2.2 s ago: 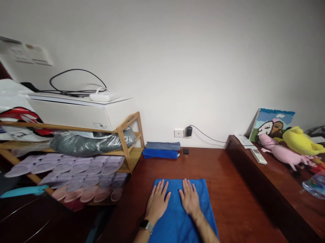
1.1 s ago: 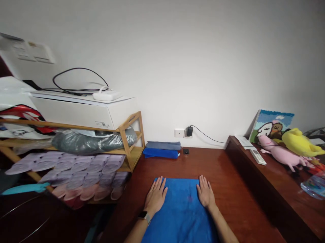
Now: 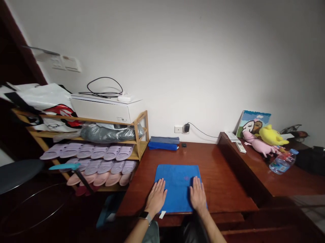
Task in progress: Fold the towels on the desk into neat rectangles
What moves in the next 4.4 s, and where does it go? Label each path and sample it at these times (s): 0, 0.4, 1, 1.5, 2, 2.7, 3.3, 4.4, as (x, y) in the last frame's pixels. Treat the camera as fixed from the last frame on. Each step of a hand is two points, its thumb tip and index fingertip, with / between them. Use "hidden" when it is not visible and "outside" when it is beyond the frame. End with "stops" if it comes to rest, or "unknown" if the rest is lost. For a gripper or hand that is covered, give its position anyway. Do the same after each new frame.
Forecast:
left hand: (167, 189)/(167, 180) (164, 190)/(164, 181) (171, 173)/(172, 167) (165, 174)/(165, 166) (170, 173)/(171, 167) (171, 194)/(173, 183) (163, 193)/(162, 182) (167, 173)/(164, 166)
right hand: (190, 186)/(193, 178) (187, 188)/(189, 180) (173, 172)/(174, 167) (193, 170)/(196, 164) (174, 173)/(175, 167) (169, 191)/(169, 181) (195, 188)/(199, 180) (191, 171)/(193, 165)

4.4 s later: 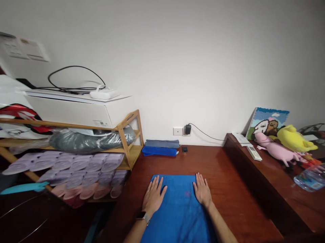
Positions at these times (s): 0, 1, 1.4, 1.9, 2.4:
left hand: (165, 187)/(162, 177) (174, 190)/(174, 178) (164, 188)/(163, 177) (158, 215)/(159, 199) (153, 219)/(153, 203)
right hand: (195, 183)/(197, 174) (177, 187)/(177, 177) (196, 182)/(200, 174) (196, 206)/(199, 194) (202, 209)/(205, 197)

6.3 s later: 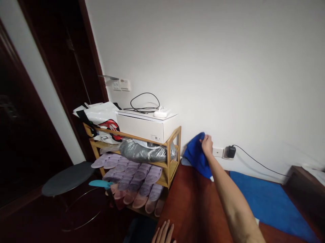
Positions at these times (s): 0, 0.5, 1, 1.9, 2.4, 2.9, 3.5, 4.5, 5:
long royal blue towel: (197, 155) (201, 169) hidden hidden hidden outside outside stops
right hand: (201, 138)/(201, 138) (221, 129)/(214, 123) unknown

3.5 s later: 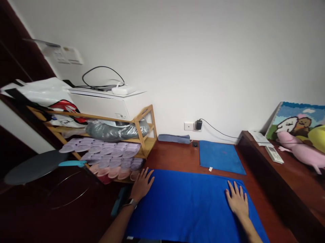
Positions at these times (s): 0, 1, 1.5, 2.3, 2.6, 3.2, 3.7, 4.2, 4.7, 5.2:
left hand: (153, 177)/(153, 170) (160, 175)/(162, 167) (159, 173)/(159, 164) (163, 172)/(163, 164) (154, 172)/(154, 164) (177, 174)/(178, 165) (155, 171)/(154, 163) (162, 172)/(162, 164) (163, 179)/(163, 170) (173, 185)/(174, 176)
right hand: (227, 190)/(230, 182) (191, 178)/(193, 169) (231, 180)/(235, 174) (197, 177)/(198, 168) (235, 182)/(239, 176) (194, 174)/(195, 165) (229, 181)/(231, 174) (221, 177)/(224, 170) (212, 181)/(213, 173) (215, 184)/(217, 175)

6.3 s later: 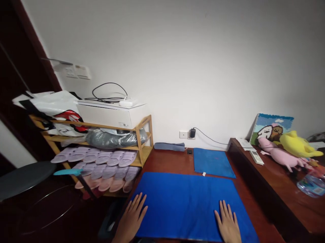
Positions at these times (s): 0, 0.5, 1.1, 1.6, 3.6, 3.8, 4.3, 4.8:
left hand: (147, 206)/(149, 192) (153, 180)/(155, 172) (172, 178)/(174, 171) unknown
right hand: (214, 209)/(218, 198) (203, 182)/(206, 175) (201, 180)/(202, 173) (225, 184)/(227, 178) (236, 206)/(236, 198) (215, 201)/(215, 191) (192, 181)/(192, 174) (219, 184)/(220, 178)

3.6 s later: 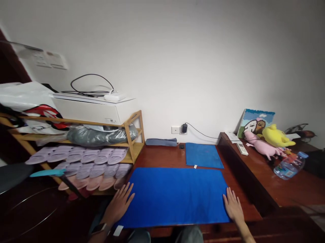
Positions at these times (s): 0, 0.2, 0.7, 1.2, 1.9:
left hand: (131, 197)/(135, 187) (146, 193)/(149, 182) (168, 177)/(169, 170) (146, 175)/(147, 168) (138, 178)/(141, 175)
right hand: (223, 196)/(224, 188) (205, 193)/(205, 184) (183, 176)/(183, 169) (209, 177)/(210, 172) (218, 180)/(219, 175)

